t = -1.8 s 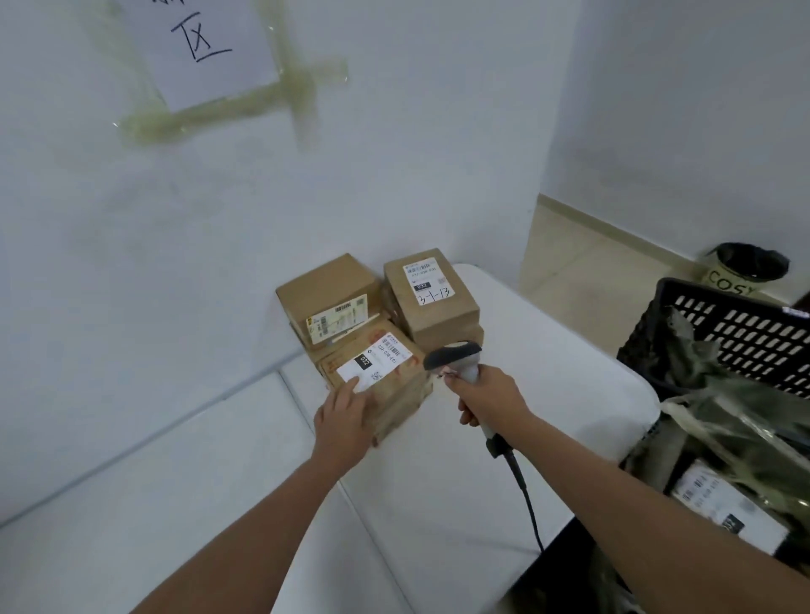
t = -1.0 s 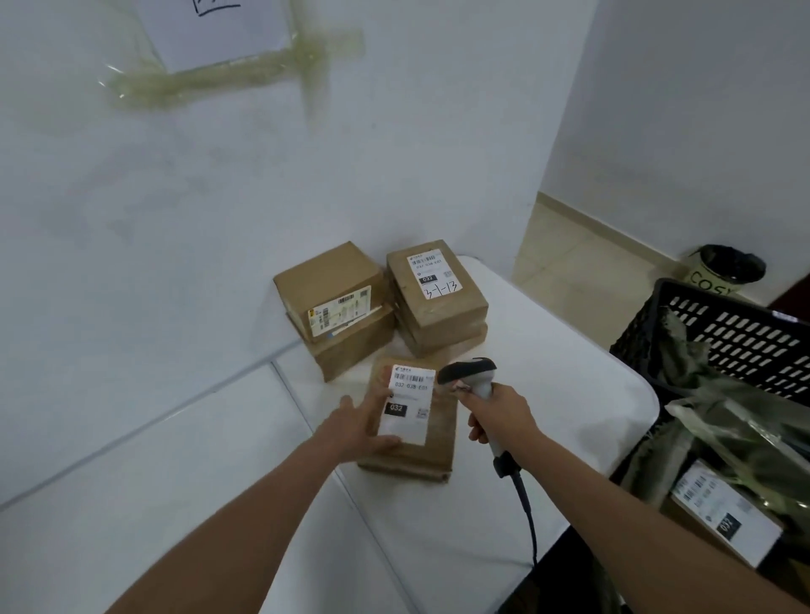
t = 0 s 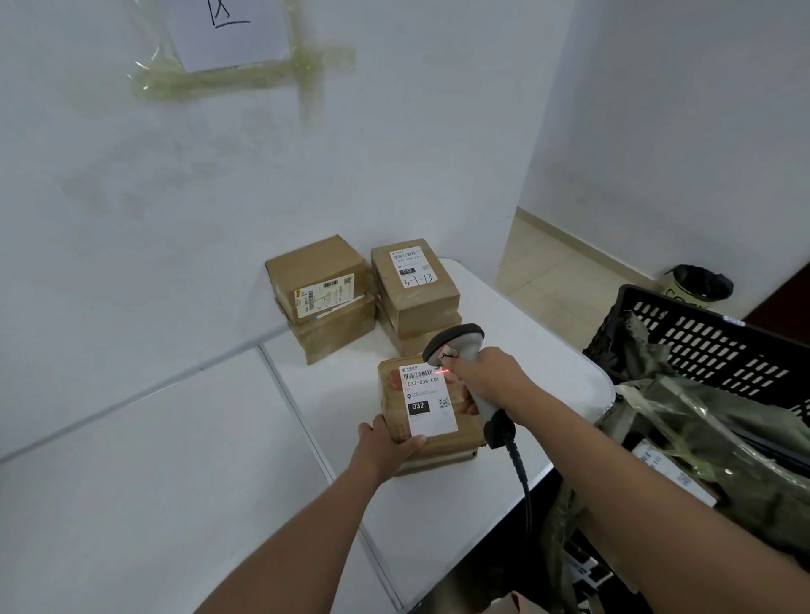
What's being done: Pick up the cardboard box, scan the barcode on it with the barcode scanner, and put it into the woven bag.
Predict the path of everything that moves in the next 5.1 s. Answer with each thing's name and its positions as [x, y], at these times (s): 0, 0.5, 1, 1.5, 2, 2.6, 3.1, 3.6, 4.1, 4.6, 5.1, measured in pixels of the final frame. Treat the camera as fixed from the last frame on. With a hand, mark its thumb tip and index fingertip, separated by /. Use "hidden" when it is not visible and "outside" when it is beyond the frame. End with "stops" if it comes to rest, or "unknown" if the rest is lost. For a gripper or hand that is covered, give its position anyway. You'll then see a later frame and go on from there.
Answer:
handheld barcode scanner: [461, 347] [464, 344] [506, 392] [527, 410] [650, 479] outside outside [748, 586] [735, 584] outside [673, 613]
cardboard box with red print and white label: [429, 411] [429, 410] [446, 421] [467, 418] [536, 476] outside [686, 582] [689, 572] [659, 562] [662, 596] outside
green woven bag: [690, 487] [690, 487] [690, 487] [690, 487] [690, 487] [690, 487] [690, 487] [690, 487] [718, 566] [743, 595] outside
left hand: [423, 437]/[386, 419] [423, 436]/[385, 417] [419, 430]/[395, 419] [433, 418]/[412, 406] [493, 472]/[479, 462] [645, 604]/[620, 606] [709, 612]/[647, 613] [574, 572]/[562, 594] [545, 565]/[532, 576] [542, 569]/[541, 598] [553, 559]/[548, 594]
right hand: [441, 354]/[459, 383] [446, 350]/[463, 380] [487, 391]/[495, 417] [511, 413]/[512, 429] [633, 472]/[623, 492] outside outside [719, 582]/[710, 583] [708, 575]/[707, 577] outside outside

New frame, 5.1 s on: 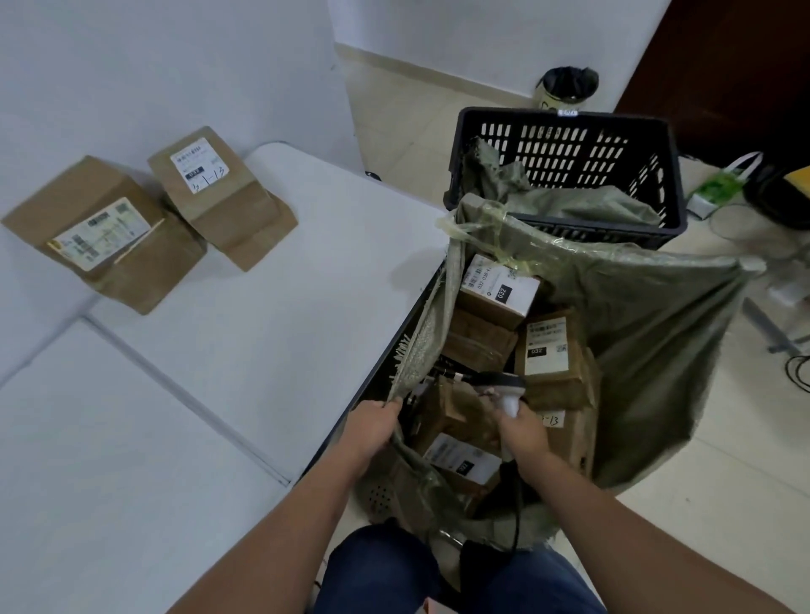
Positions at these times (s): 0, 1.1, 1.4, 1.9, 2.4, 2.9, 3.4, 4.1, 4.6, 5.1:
handheld barcode scanner: [504, 394] [482, 331] [373, 235] [132, 157] [153, 171] [172, 177] [212, 224] [280, 297] [284, 312] [235, 303]
cardboard box with long yellowish label: [84, 218] [84, 218] [84, 218] [113, 215] [145, 223] [137, 223] [142, 233] [269, 351] [283, 349] [293, 351]
green woven bag: [557, 367] [547, 352] [411, 233] stops
left hand: [398, 395]/[396, 423] [406, 395]/[407, 403] [300, 321]/[310, 327] [70, 247]/[58, 218] [90, 229]/[68, 201] [89, 221]/[66, 203] [71, 237]/[34, 217] [202, 371]/[208, 368] [254, 377]/[196, 366] [262, 381]/[200, 364]
right hand: [489, 406]/[493, 408] [465, 341]/[464, 346] [361, 254]/[363, 257] [133, 185]/[138, 190] [145, 192]/[159, 197] [170, 205]/[176, 204] [201, 244]/[209, 248] [271, 322]/[276, 328] [280, 338]/[289, 348] [236, 328]/[256, 341]

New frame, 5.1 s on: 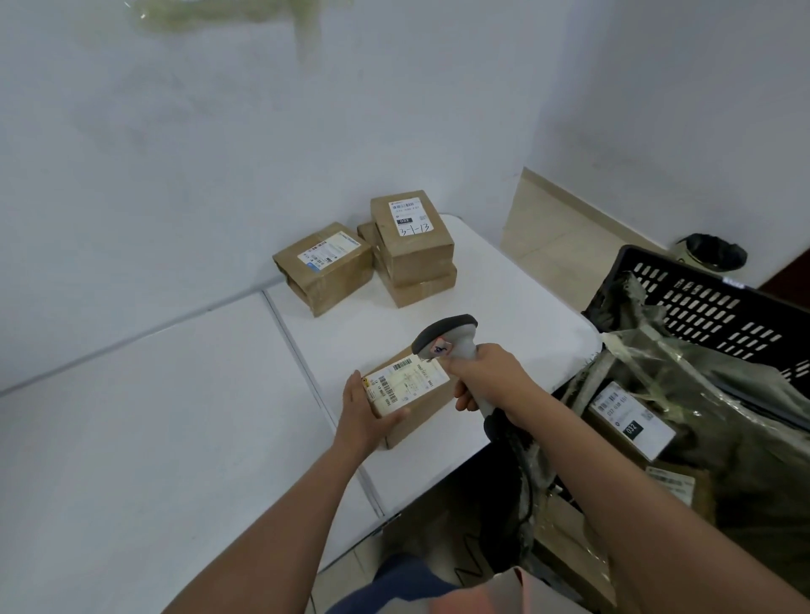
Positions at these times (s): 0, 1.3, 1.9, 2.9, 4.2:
handheld barcode scanner: [453, 341] [489, 355] [774, 491] [792, 544] [398, 236]
cardboard box with long yellowish label: [408, 391] [417, 386] [657, 442] [654, 494] hidden
left hand: [409, 410]/[358, 371] [411, 426]/[383, 368] [606, 464]/[574, 405] [594, 521]/[593, 478] [320, 280]/[316, 264]
right hand: [446, 361]/[454, 378] [477, 371]/[485, 387] [749, 484]/[735, 501] [777, 544]/[772, 580] [384, 239]/[393, 257]

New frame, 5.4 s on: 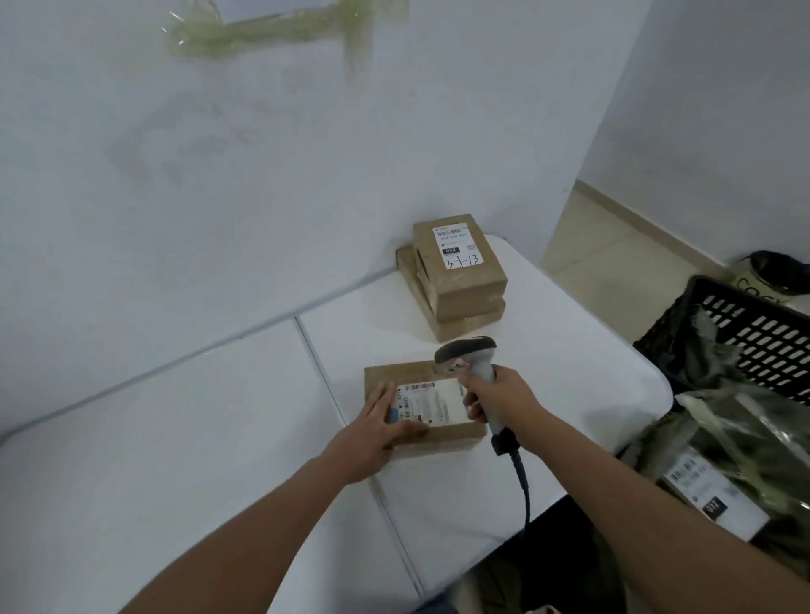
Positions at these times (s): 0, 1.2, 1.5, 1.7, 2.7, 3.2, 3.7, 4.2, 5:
handheld barcode scanner: [472, 358] [515, 397] [511, 393] [508, 390] [514, 379] [535, 418] [558, 414] [722, 495] outside
cardboard box with blue-marked label: [421, 406] [460, 415] [460, 416] [459, 416] [459, 414] [459, 420] [484, 408] [548, 426] outside
left hand: [390, 441]/[429, 419] [453, 483]/[477, 444] [455, 482]/[478, 443] [455, 483]/[477, 441] [457, 484]/[477, 442] [436, 436]/[404, 425] [484, 436]/[451, 404] [552, 452]/[526, 422] outside
right hand: [460, 374]/[466, 388] [499, 413]/[511, 439] [501, 412]/[512, 441] [499, 410]/[514, 442] [504, 399]/[516, 426] [521, 431]/[526, 439] [543, 423]/[542, 433] [702, 489]/[690, 497] outside

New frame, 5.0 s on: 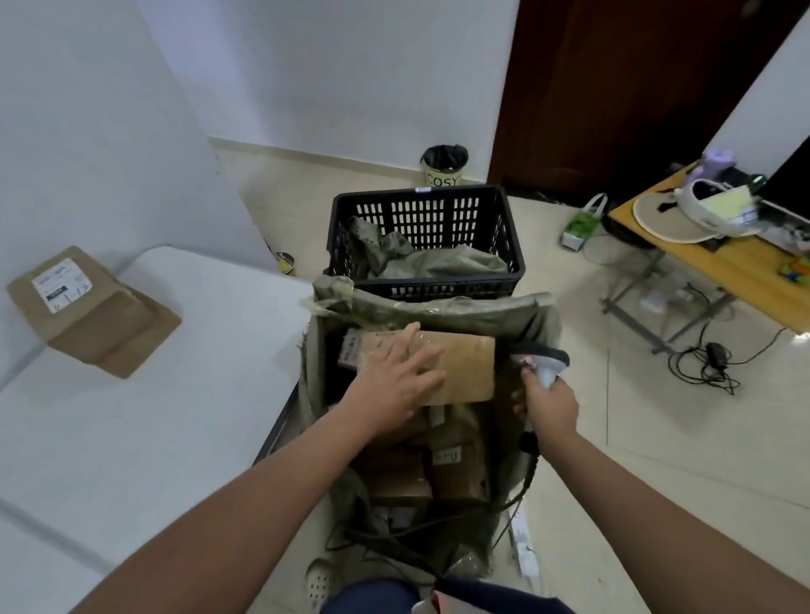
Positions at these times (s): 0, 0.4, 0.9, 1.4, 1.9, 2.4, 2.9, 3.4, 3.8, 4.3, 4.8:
handheld barcode scanner: [542, 365] [530, 356] [518, 350] [341, 335] [112, 341] [73, 269] [68, 271] [73, 304] [89, 329] [145, 368] [135, 381]
cardboard box with blue-marked label: [430, 367] [426, 364] [428, 366] [445, 357] stops
cardboard box marked 3-1-13: [73, 301] [73, 301] [73, 301] [73, 301] [73, 301] [71, 299] [70, 298] [71, 324] [69, 372] [144, 439] [151, 450]
left hand: [419, 401]/[444, 370] [427, 380]/[462, 363] [437, 386]/[460, 346] [274, 410]/[283, 380] [56, 512]/[72, 481] [31, 320]/[35, 331] [51, 327]/[41, 331] [25, 348]/[26, 353] [4, 414]/outside [86, 489]/[76, 477] [93, 504]/[86, 490]
right hand: [530, 367]/[521, 388] [518, 357]/[517, 373] [506, 354]/[505, 368] [336, 353]/[340, 361] [104, 363]/[121, 368] [63, 287]/[83, 293] [54, 283]/[76, 292] [60, 318]/[82, 328] [65, 339]/[90, 353] [119, 373]/[147, 402] [104, 389]/[139, 415]

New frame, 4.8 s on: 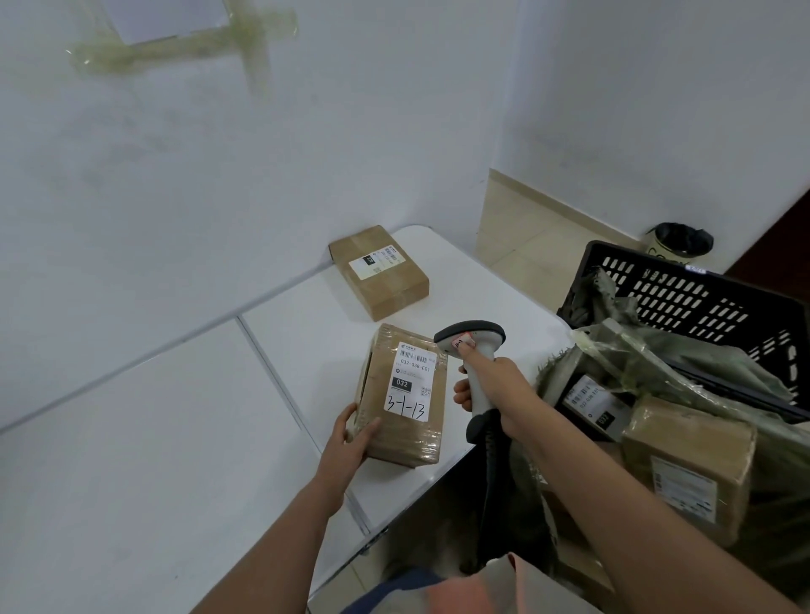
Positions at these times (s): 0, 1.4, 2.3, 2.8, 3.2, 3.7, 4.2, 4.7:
handheld barcode scanner: [476, 344] [667, 427] [729, 431] [658, 417] [658, 431] [637, 414] [630, 426] [664, 433]
cardboard box marked 3-1-13: [404, 395] [506, 398] [611, 442] [586, 441] [596, 460] [583, 475] [560, 460] [573, 446]
green woven bag: [671, 462] [671, 462] [671, 462] [624, 509] [640, 505] [672, 512] [708, 503] [708, 503]
left hand: [379, 419]/[361, 401] [467, 398]/[467, 392] [580, 469]/[566, 460] [561, 456]/[524, 438] [521, 420]/[521, 442] [537, 423]/[539, 442] [545, 442]/[533, 439] [586, 518]/[584, 449]
right hand: [456, 340]/[460, 372] [645, 422]/[633, 449] [716, 440]/[704, 447] [649, 432]/[647, 429] [650, 445]/[651, 441] [625, 424]/[620, 421] [619, 433]/[617, 435] [652, 441]/[651, 442]

